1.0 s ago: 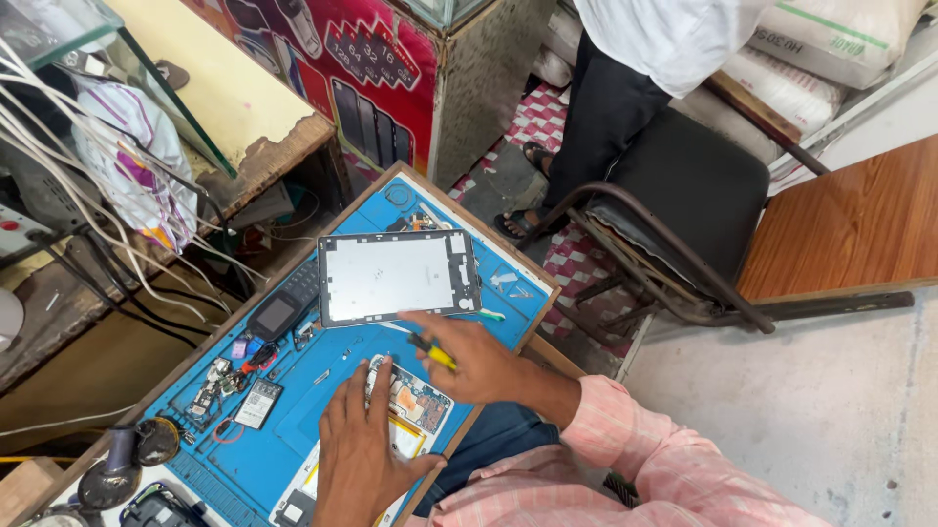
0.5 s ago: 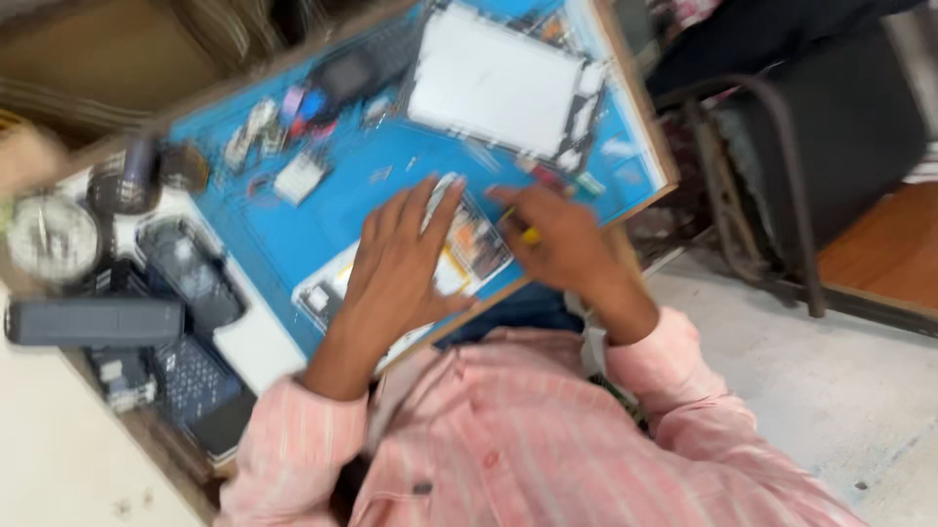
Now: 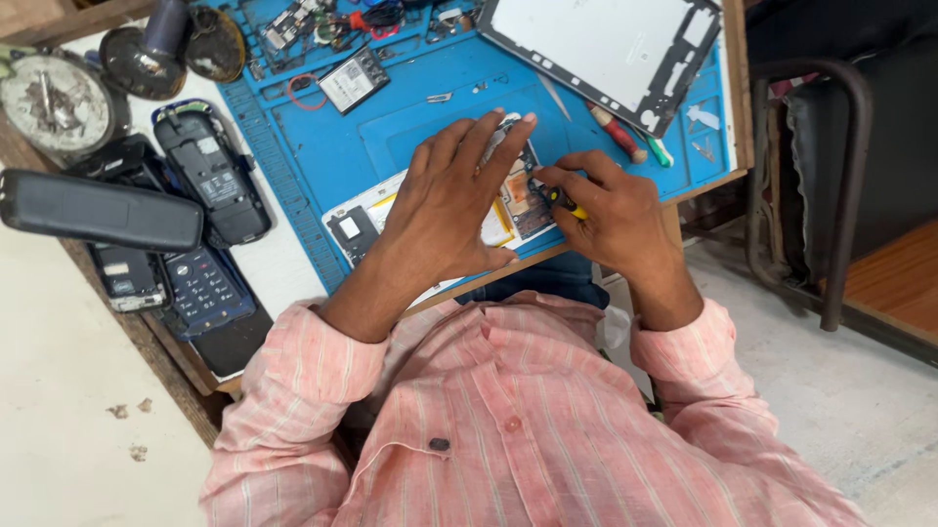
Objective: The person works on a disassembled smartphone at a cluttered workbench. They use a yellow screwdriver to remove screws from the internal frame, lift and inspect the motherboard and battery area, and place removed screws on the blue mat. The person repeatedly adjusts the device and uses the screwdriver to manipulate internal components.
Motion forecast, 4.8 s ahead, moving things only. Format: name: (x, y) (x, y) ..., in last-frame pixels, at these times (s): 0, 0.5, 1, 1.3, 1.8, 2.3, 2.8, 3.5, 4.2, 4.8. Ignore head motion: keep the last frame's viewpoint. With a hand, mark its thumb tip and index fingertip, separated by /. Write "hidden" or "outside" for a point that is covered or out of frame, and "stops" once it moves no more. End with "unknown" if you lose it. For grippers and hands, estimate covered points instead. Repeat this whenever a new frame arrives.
yellow and black screwdriver: (569, 206) (552, 217) (632, 94) (569, 83) (569, 80) (568, 72) (566, 95) (567, 112) (566, 113) (586, 112)
left hand: (508, 260)/(527, 120) (506, 259)/(523, 136) (448, 136)/(456, 98) (453, 139)/(450, 108) (470, 148)/(458, 107) (479, 145)/(470, 135) stops
right hand: (555, 204)/(540, 173) (546, 218)/(532, 184) (628, 77)/(629, 64) (548, 76)/(563, 58) (561, 73)/(574, 52) (593, 50)/(584, 39) (581, 92)/(588, 68) (565, 121)/(577, 90) (566, 121)/(579, 89) (567, 116)/(619, 62)

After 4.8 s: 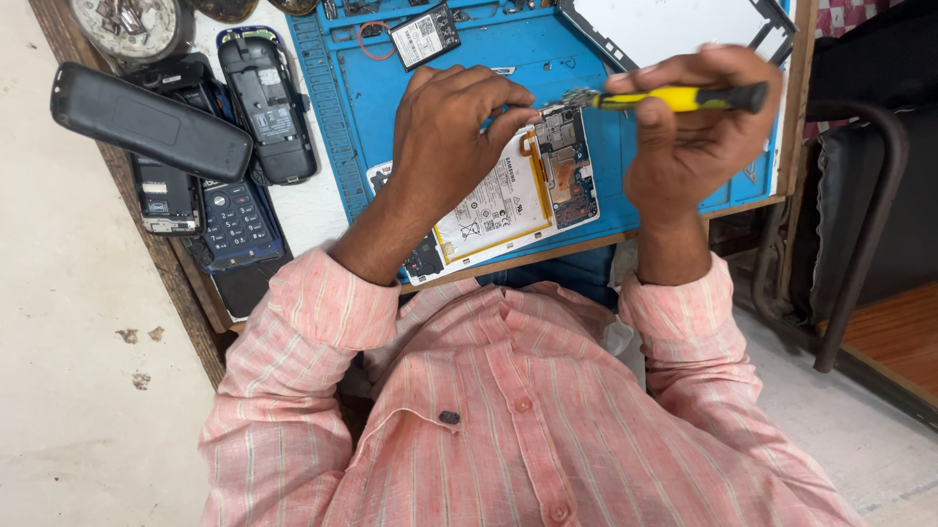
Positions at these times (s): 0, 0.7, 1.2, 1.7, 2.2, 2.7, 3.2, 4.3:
yellow and black screwdriver: (667, 100) (663, 102) (657, 98) (649, 100) (627, 79) (636, 83) (637, 77) (752, 94)
left hand: (537, 113)/(523, 107) (520, 110)/(507, 106) (515, 121)/(499, 116) (516, 121)/(498, 118) (516, 117)/(501, 110) (515, 119)/(497, 111) (504, 104)/(500, 89) (530, 237)/(559, 113)
right hand: (646, 100)/(715, 52) (637, 108)/(731, 100) (634, 104)/(724, 94) (622, 107)/(709, 93) (590, 107)/(679, 67) (590, 121)/(684, 72) (597, 107)/(682, 64) (746, 111)/(841, 95)

